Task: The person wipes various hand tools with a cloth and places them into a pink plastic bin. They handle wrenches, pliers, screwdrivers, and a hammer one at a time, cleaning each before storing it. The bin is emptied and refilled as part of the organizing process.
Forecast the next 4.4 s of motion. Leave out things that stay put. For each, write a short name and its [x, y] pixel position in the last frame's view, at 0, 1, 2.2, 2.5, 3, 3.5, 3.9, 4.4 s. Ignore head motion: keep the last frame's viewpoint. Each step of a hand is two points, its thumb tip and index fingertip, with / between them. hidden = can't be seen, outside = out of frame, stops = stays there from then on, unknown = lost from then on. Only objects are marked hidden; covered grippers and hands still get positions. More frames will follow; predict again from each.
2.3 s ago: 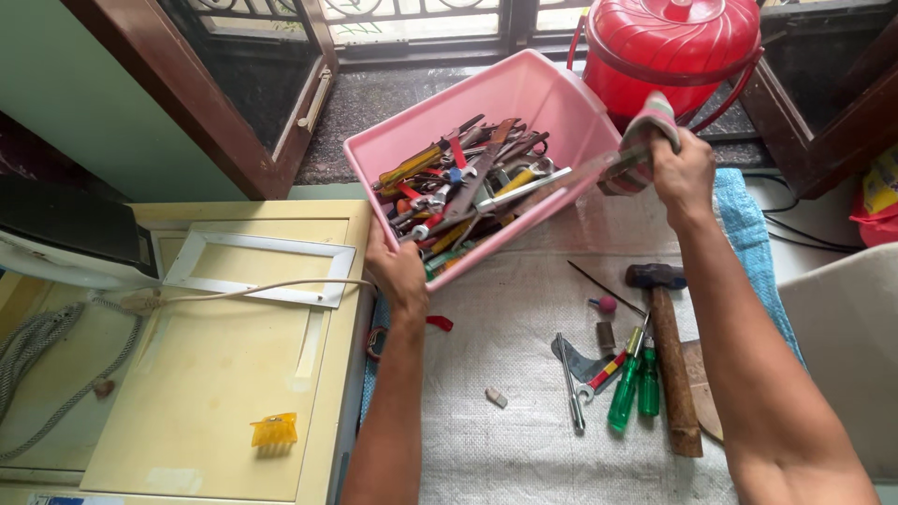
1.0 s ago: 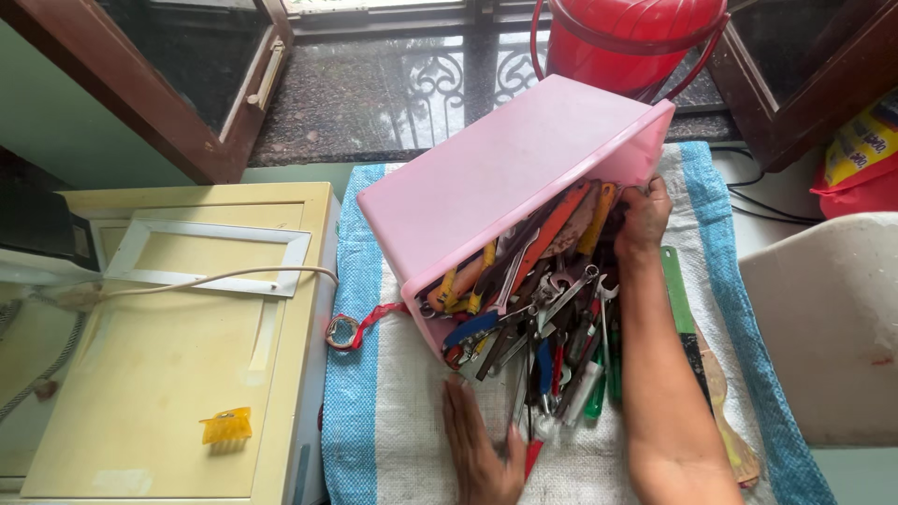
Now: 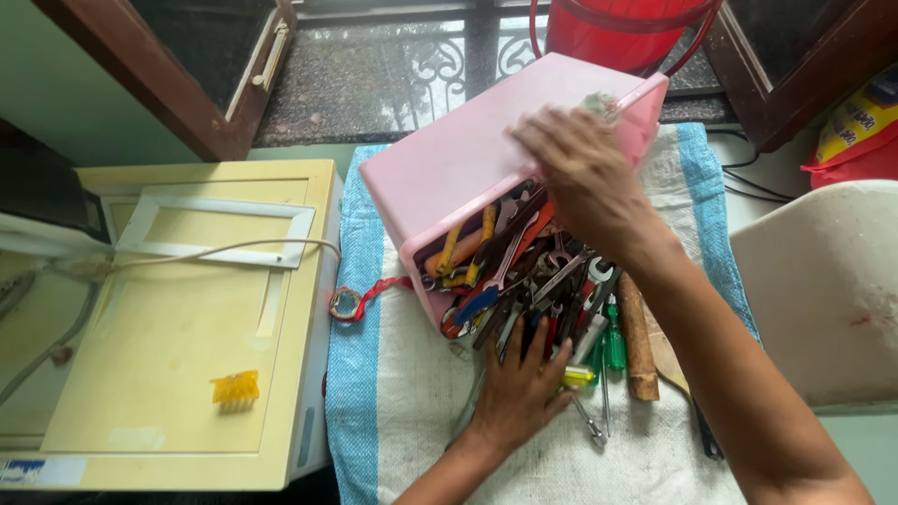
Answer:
pink plastic bin: [505, 175] [548, 206] [511, 176] [502, 184] [517, 178] [558, 175] [609, 204] [603, 207]
pile of assorted hand tools: [526, 281] [539, 342] [519, 298] [516, 288] [531, 298] [552, 307] [595, 342] [568, 341]
pink striped cloth: hidden hidden hidden hidden [605, 184] [636, 199] [652, 217] [677, 245]
left hand: [575, 392]/[564, 344] [569, 379]/[557, 328] [558, 384]/[556, 340] [545, 370]/[537, 339] [453, 308]/[392, 284] [449, 300]/[409, 243] [487, 332]/[448, 274] [468, 310]/[451, 271]
right hand: [543, 162]/[530, 132] [600, 233]/[605, 235] [536, 163]/[514, 130] [548, 165]/[546, 136] [638, 180]/[641, 164] [665, 190]/[658, 191] [692, 183]/[696, 198] [699, 183]/[701, 197]

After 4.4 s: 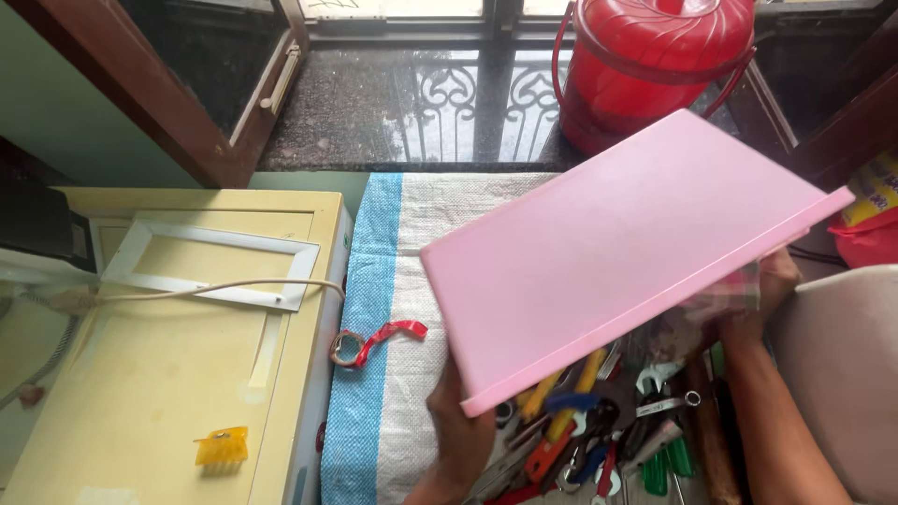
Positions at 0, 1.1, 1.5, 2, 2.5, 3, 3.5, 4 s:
pink plastic bin: [631, 260] [591, 203] [594, 205] [651, 177] [494, 95] [348, 79] [349, 91] [349, 91]
pile of assorted hand tools: [589, 414] [550, 387] [542, 411] stops
pink striped cloth: [709, 302] [676, 314] [640, 336] [671, 287] [716, 218] [637, 324] [623, 340] [621, 350]
yellow-handled cutters: hidden hidden hidden hidden [451, 259] [451, 259] [471, 252] [392, 229]
left hand: [478, 371]/[460, 325] [429, 300]/[428, 303] [430, 281]/[424, 270] [413, 249]/[414, 243] [347, 146]/[351, 139] [302, 97]/[304, 104] [455, 273]/[439, 231] [408, 249]/[373, 224]
right hand: [736, 236]/[737, 251] [725, 258]/[724, 276] [719, 253]/[722, 269] [811, 231]/[836, 218] [792, 93]/[819, 82] [694, 273]/[692, 257] [651, 374]/[653, 350] [649, 386]/[653, 365]

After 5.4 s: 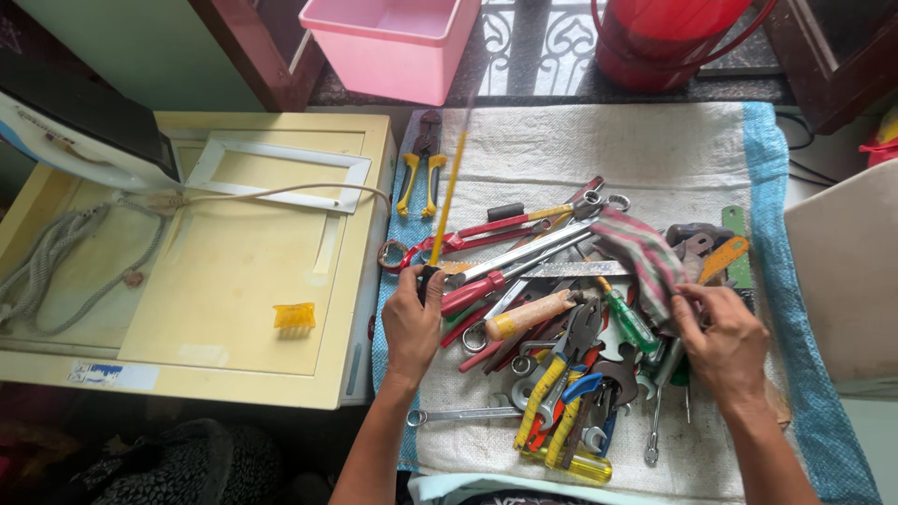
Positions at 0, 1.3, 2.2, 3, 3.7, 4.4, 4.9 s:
pile of assorted hand tools: [554, 323] [554, 323] [554, 323] [570, 320] [582, 322] [582, 309] [582, 309]
pink striped cloth: [643, 264] [651, 256] [646, 263] [770, 294] [701, 276] stops
long yellow screwdriver with black handle: [445, 210] [471, 145] [465, 161] [465, 161] [465, 161] [450, 163] [452, 160]
small green-handled screwdriver: [624, 316] [624, 316] [624, 316] [624, 316] [721, 294] [477, 162] [462, 166]
left hand: [442, 273]/[428, 275] [469, 214]/[457, 209] [487, 258]/[481, 245] [510, 262]/[487, 223] [537, 272]/[501, 272] [464, 225]/[451, 223] [446, 195]/[423, 172]
right hand: [675, 301]/[682, 289] [673, 307]/[677, 291] [670, 314]/[677, 302] [867, 299]/[865, 288] [716, 302]/[715, 271] [471, 188]/[481, 162] [457, 194]/[462, 179]

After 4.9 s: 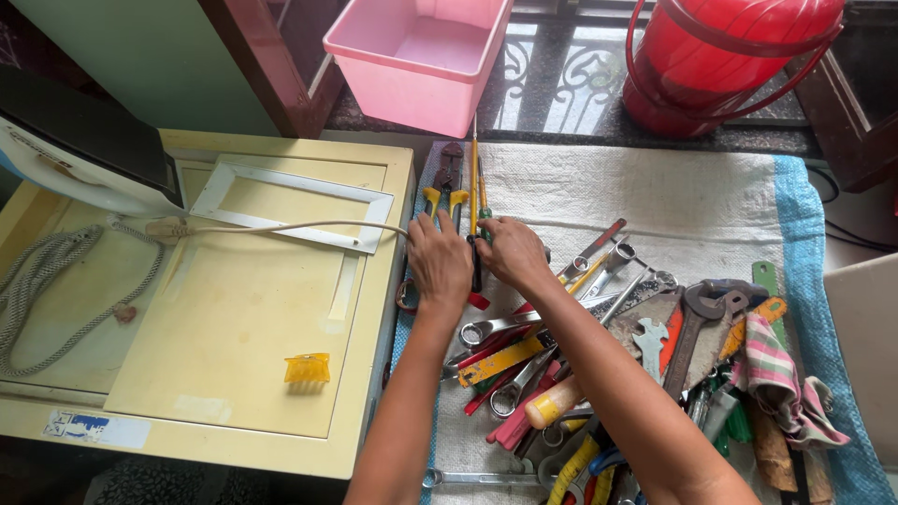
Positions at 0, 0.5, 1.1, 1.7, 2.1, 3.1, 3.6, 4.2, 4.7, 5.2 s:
yellow-handled cutters: [445, 196] [445, 218] [438, 341] [435, 336] [423, 330] [406, 345] [405, 344] [444, 332] [452, 329] [446, 340]
long yellow screwdriver with black handle: [474, 203] [475, 193] [452, 217] [450, 212] [437, 204] [432, 223] stops
small green-handled screwdriver: [484, 210] [486, 214] [475, 224] [467, 216] [459, 197] [454, 231] [440, 214] [448, 238] stops
long yellow screwdriver with green handle: hidden hidden hidden hidden hidden hidden hidden [572, 299] [590, 313] [583, 283]
red tape roll: [408, 296] [408, 296] [408, 296] [408, 296] [408, 296] [430, 328] [478, 339] [478, 339] [478, 339] hidden
left hand: [466, 241]/[444, 216] [479, 251]/[431, 216] [462, 389]/[410, 353] [460, 382]/[416, 359] [454, 379]/[411, 361] [440, 395]/[400, 364] [441, 395]/[398, 366] [459, 381]/[418, 348] [470, 381]/[453, 352] [530, 353]/[509, 316]
right hand: [478, 240]/[482, 223] [473, 250]/[481, 233] [449, 265]/[474, 260] [448, 244]/[465, 241] [430, 221]/[452, 230] [427, 327]/[429, 316] [440, 258]/[439, 244] [586, 303]/[562, 299] [616, 286]/[597, 302] [617, 247]/[600, 243]

